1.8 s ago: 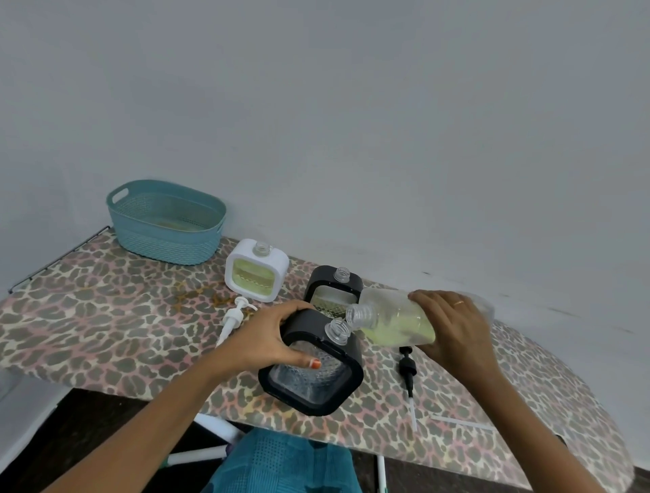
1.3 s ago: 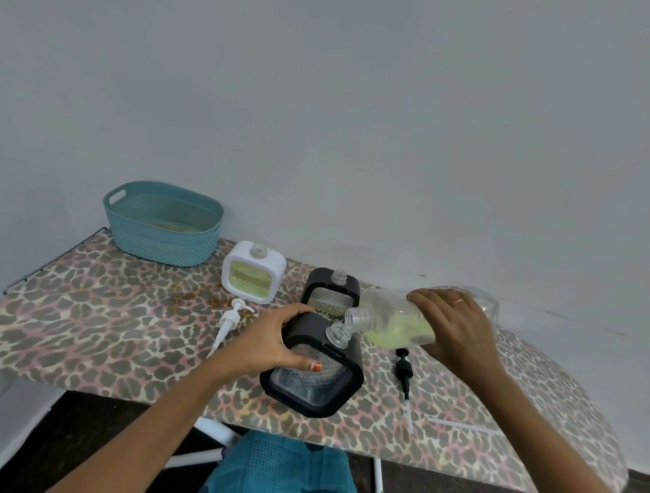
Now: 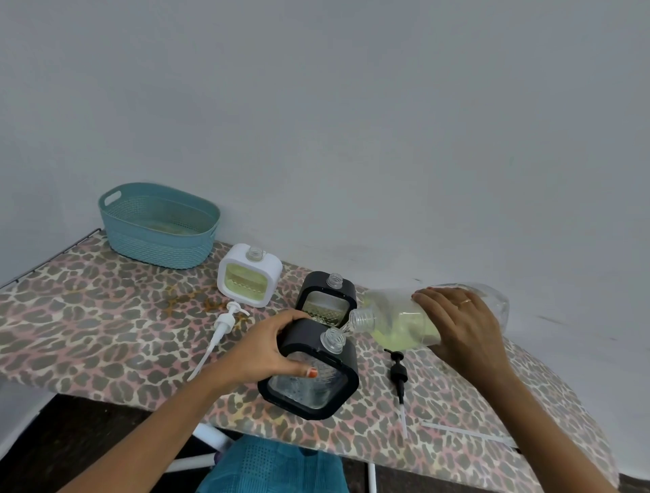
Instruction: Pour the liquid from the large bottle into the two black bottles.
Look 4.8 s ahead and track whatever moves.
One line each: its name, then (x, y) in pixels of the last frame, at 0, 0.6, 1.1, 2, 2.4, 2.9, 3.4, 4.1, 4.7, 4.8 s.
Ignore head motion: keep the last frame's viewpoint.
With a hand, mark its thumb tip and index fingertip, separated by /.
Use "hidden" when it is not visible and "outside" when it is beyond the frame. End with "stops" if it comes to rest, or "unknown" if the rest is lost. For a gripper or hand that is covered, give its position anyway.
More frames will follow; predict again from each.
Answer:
large clear plastic bottle: (430, 316) (435, 316) (438, 316) (440, 314) (441, 313) (442, 312) (443, 310) stops
right hand: (427, 328)/(417, 294) (431, 327)/(422, 295) (430, 327)/(425, 294) (432, 329)/(427, 295) (437, 325)/(428, 293) (437, 322)/(428, 294) (432, 319)/(431, 291) (428, 315)/(430, 291) (422, 313)/(425, 293) (423, 310)/(424, 291)

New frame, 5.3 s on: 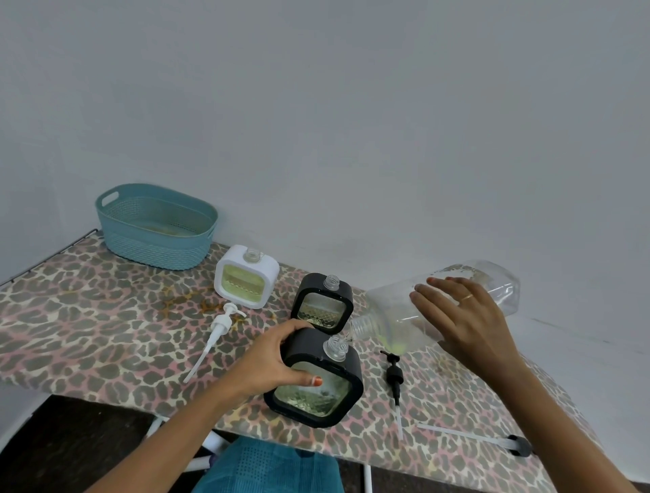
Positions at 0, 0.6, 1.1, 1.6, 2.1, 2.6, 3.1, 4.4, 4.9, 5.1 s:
large clear plastic bottle: (437, 306) (438, 303) (438, 302) (439, 300) (439, 298) (431, 306) (439, 343) (526, 373) (485, 350) (482, 347)
black square dispenser bottle: (314, 378) (316, 380) (319, 382) (318, 382) (318, 383) (323, 383) (348, 376) (406, 326) stops
left hand: (323, 386)/(320, 332) (325, 386)/(322, 334) (326, 387)/(323, 333) (326, 386)/(324, 335) (325, 387)/(323, 335) (328, 386)/(326, 334) (355, 381)/(348, 332) (406, 329)/(404, 301) (403, 330)/(397, 300) (402, 331)/(395, 300)
right hand: (422, 307)/(417, 293) (429, 304)/(419, 293) (433, 300)/(417, 292) (432, 294)/(414, 289) (431, 293)/(412, 287) (426, 301)/(409, 295) (423, 350)/(436, 319) (511, 371)/(547, 361) (481, 348)/(504, 331) (481, 346)/(499, 329)

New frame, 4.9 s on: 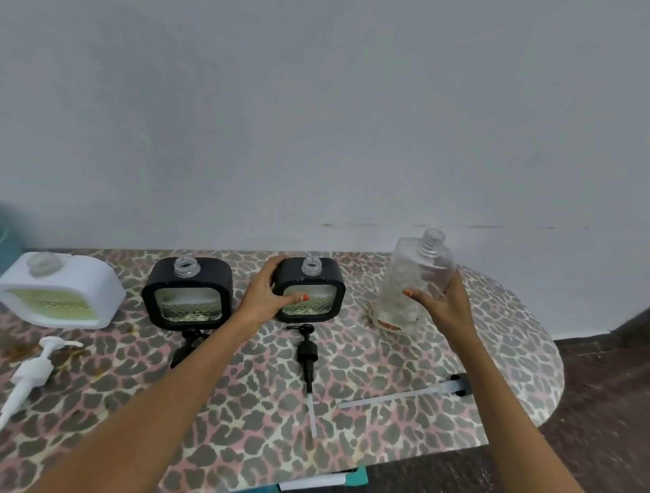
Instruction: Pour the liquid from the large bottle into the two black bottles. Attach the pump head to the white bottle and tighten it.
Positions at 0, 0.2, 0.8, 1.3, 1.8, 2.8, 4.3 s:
white pump head: (34, 373) (34, 373) (34, 373) (34, 373) (34, 373) (36, 369) (35, 236)
left hand: (308, 295)/(293, 258) (307, 296)/(292, 259) (304, 290)/(284, 243) (266, 294)/(254, 246) (55, 305)/(32, 252) (24, 283)/(22, 245) (39, 282)/(20, 248)
right hand: (403, 289)/(429, 258) (405, 285)/(425, 257) (417, 281)/(453, 245) (392, 299)/(417, 276) (158, 315)/(188, 278) (12, 368)/(26, 379) outside/(30, 225)

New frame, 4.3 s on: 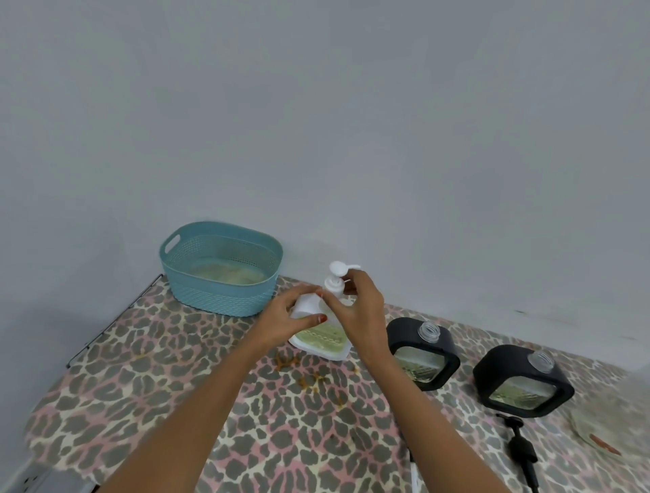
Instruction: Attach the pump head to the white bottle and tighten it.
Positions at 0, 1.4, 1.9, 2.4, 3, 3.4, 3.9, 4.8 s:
right hand: (319, 289)/(335, 273) (318, 305)/(337, 292) (321, 306)/(337, 293) (326, 306)/(336, 290) (317, 306)/(336, 284) (318, 302)/(338, 292) (317, 302)/(335, 291) (322, 304)/(330, 288)

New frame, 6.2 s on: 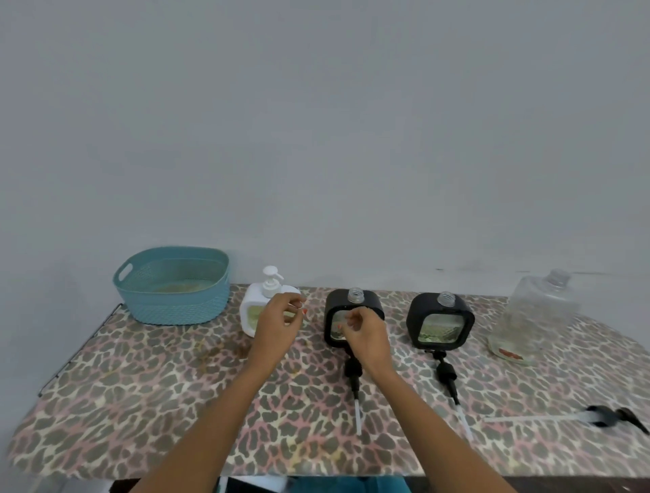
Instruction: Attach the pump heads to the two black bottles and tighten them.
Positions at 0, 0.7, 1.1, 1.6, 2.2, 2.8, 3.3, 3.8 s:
black pump head: (352, 369) (356, 368) (371, 335) (381, 233) (361, 277) (359, 285) stops
left hand: (302, 308)/(304, 298) (352, 303)/(341, 285) (349, 308)/(338, 287) stops
right hand: (341, 322)/(345, 317) (339, 361)/(355, 367) (357, 325)/(368, 329) (370, 231)/(379, 225) (350, 282)/(358, 274) (343, 294)/(354, 276) (343, 298)/(356, 279) (347, 294)/(353, 275)

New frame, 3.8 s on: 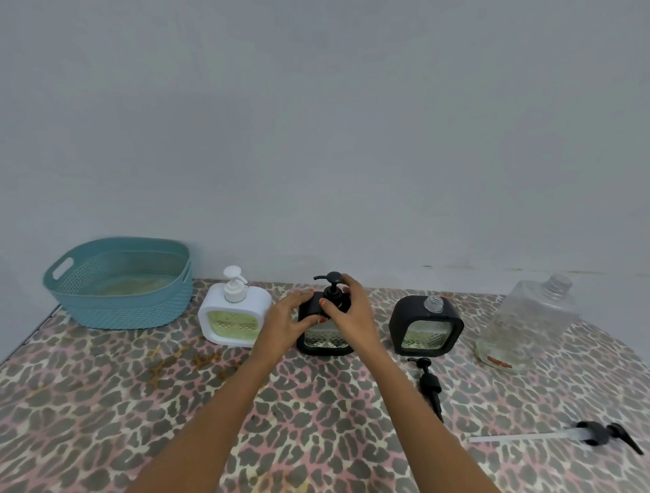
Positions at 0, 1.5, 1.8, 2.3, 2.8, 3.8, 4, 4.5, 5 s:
left hand: (322, 314)/(312, 289) (321, 315)/(310, 290) (322, 315)/(311, 289) (322, 315)/(311, 290) (322, 315)/(312, 289) (323, 317)/(320, 297) (354, 323)/(355, 306) (423, 322)/(411, 292) (430, 316)/(416, 290)
right hand: (322, 298)/(330, 276) (322, 300)/(331, 279) (322, 300)/(334, 289) (324, 298)/(324, 285) (321, 300)/(328, 284) (371, 314)/(371, 308) (409, 331)/(404, 327) (429, 373)/(441, 372) (431, 376)/(438, 373)

